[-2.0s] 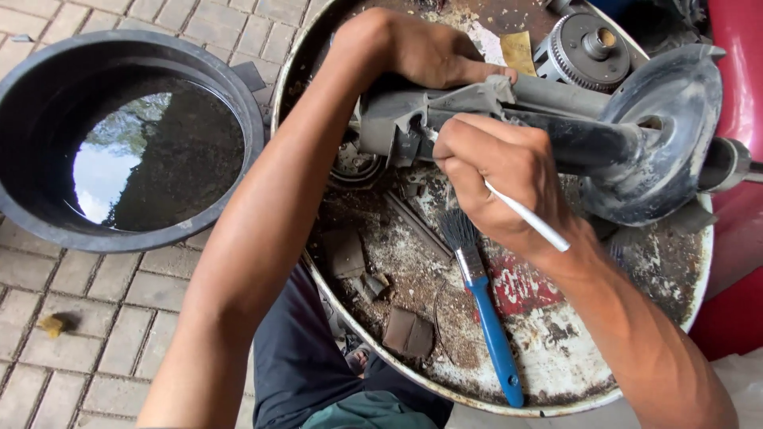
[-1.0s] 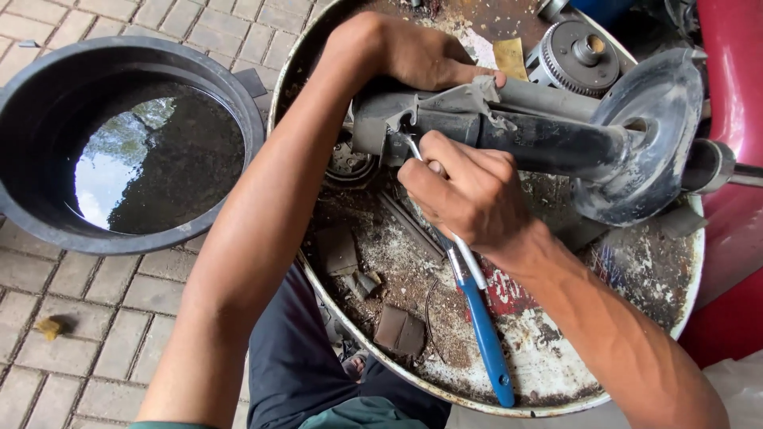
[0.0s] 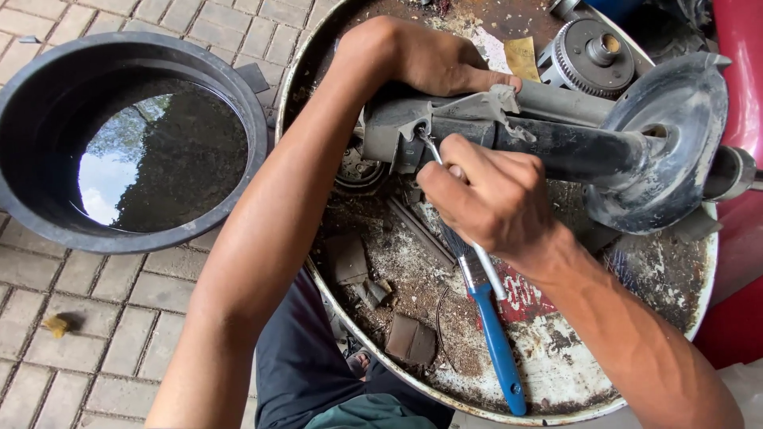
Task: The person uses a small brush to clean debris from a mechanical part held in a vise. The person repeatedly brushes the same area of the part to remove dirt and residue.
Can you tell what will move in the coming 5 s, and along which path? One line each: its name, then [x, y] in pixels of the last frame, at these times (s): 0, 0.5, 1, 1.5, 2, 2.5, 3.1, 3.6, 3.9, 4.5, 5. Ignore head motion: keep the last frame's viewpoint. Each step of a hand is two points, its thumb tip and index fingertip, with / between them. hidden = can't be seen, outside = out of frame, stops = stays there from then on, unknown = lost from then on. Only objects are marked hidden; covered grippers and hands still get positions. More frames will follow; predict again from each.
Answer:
small white-handled brush: [463, 214] [473, 221] [454, 223] [469, 221] [497, 211] [485, 216] [460, 252] [502, 238] [519, 234] [498, 219] [520, 184]
left hand: [522, 85]/[462, 110] [524, 85]/[462, 107] [526, 85]/[464, 106] [523, 85]/[468, 99] [527, 87]/[457, 114] [525, 84]/[462, 107] [527, 83]/[476, 87] [528, 82]/[487, 85] [527, 78]/[492, 91] [531, 85]/[487, 81] [517, 90]/[476, 80]
right hand: [438, 160]/[439, 179] [435, 177]/[432, 203] [411, 180]/[419, 200] [433, 168]/[437, 189] [457, 165]/[449, 191] [439, 167]/[438, 187] [423, 226]/[408, 220] [480, 224]/[462, 206] [486, 249]/[481, 231] [498, 224]/[484, 216] [523, 187]/[513, 194]

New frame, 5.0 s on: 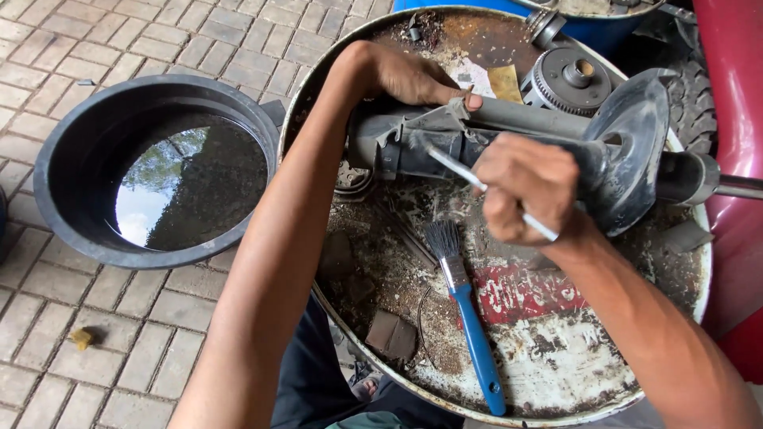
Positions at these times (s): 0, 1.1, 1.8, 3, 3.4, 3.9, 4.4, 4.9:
small white-handled brush: [486, 188] [468, 191] [459, 193] [458, 197] [451, 198] [463, 197] [457, 200] [464, 194]
left hand: [479, 105]/[456, 103] [480, 104]/[459, 92] [483, 103]/[459, 94] [484, 105]/[462, 109] [484, 106]/[465, 108] [486, 103]/[467, 110] [486, 106]/[467, 114] [478, 102]/[456, 108]
right hand: [487, 189]/[483, 199] [482, 188]/[473, 190] [463, 191]/[454, 191] [459, 174]/[455, 199] [453, 182]/[448, 201] [460, 181]/[458, 204] [455, 178]/[446, 200] [460, 180]/[453, 199]

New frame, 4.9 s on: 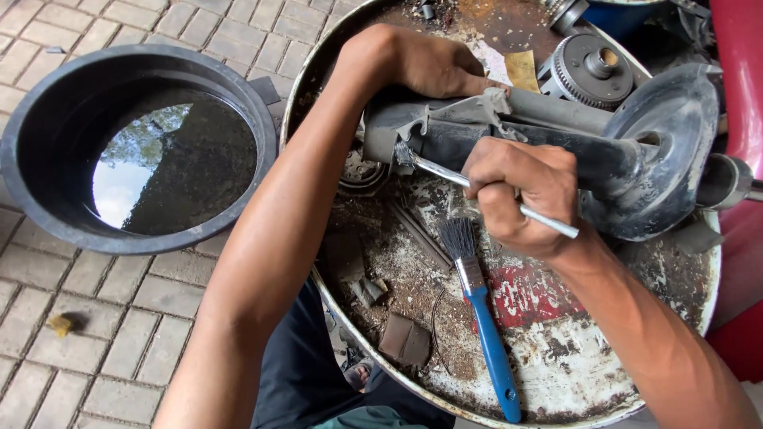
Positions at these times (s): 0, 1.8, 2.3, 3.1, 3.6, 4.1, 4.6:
small white-handled brush: [488, 193] [472, 206] [482, 187] [479, 184] [494, 193] [472, 182] [464, 178]
right hand: [483, 178]/[475, 198] [485, 224]/[473, 207] [467, 196]/[478, 188] [479, 182]/[487, 177] [506, 196]/[504, 185] [486, 192]/[471, 180] [471, 179]/[462, 174]

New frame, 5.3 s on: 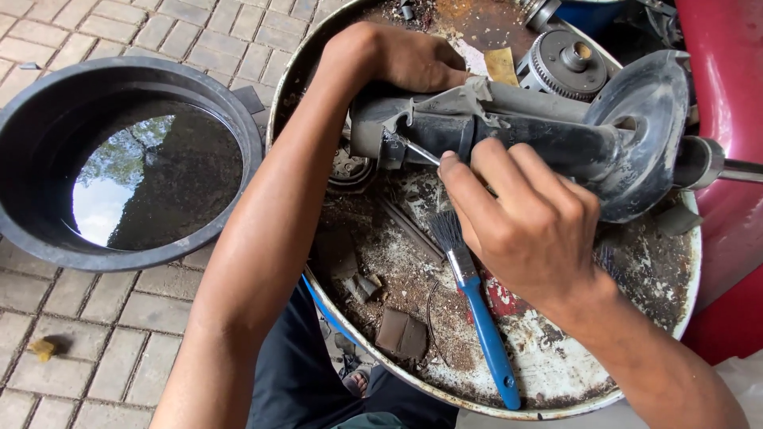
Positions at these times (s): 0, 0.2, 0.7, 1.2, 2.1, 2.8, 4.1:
small white-handled brush: [448, 168] [444, 171] [461, 168] [469, 173] [446, 152] [412, 147] [424, 134]
right hand: [448, 150]/[453, 165] [440, 151]/[451, 164] [447, 161]/[447, 158] [459, 176]/[453, 161] [473, 161]/[441, 141] [467, 174]/[415, 136] [472, 156]/[425, 126]

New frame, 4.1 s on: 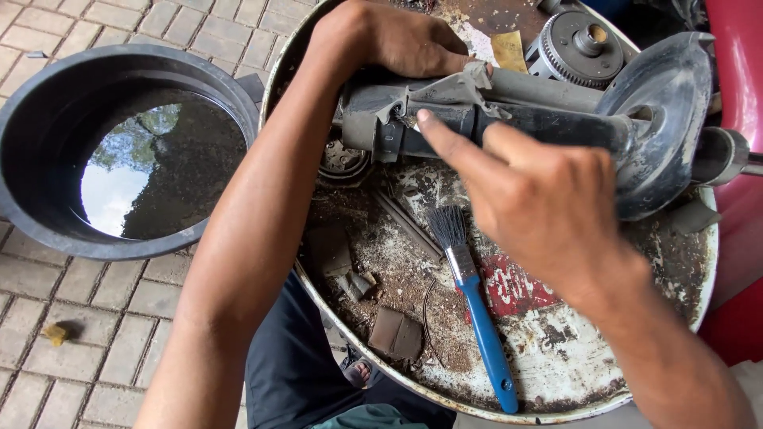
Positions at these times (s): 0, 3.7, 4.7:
small white-handled brush: [420, 125] [398, 144] [446, 178]
left hand: [481, 68]/[463, 81] [463, 66]/[455, 76] [483, 80]/[458, 90]
right hand: [471, 149]/[420, 116] [460, 174]/[401, 132] [440, 183]/[406, 163]

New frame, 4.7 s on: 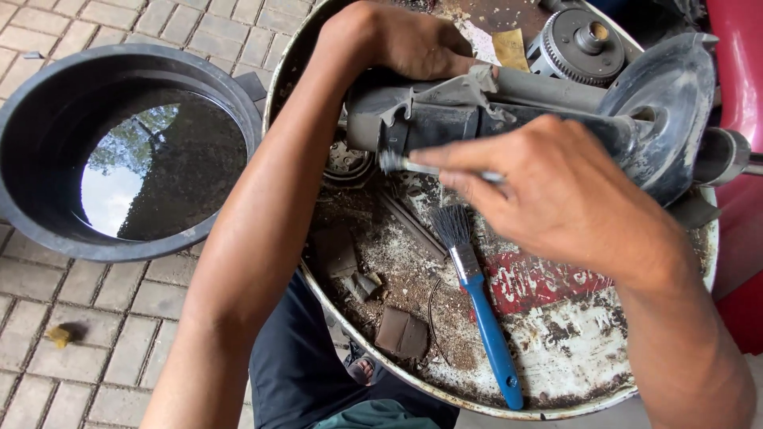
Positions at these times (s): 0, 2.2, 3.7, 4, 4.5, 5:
small white-handled brush: [455, 173] [472, 170] [482, 179] [483, 181] [459, 190] [454, 187]
left hand: [490, 76]/[463, 86] [480, 59]/[466, 69] [495, 70]/[467, 80] [495, 68]/[471, 74] [490, 67]/[470, 77] [490, 66]/[461, 76]
right hand: [450, 178]/[415, 159] [473, 144]/[462, 171] [469, 158]/[468, 183] [480, 151]/[462, 167] [424, 159]/[439, 159] [426, 149]/[445, 162]

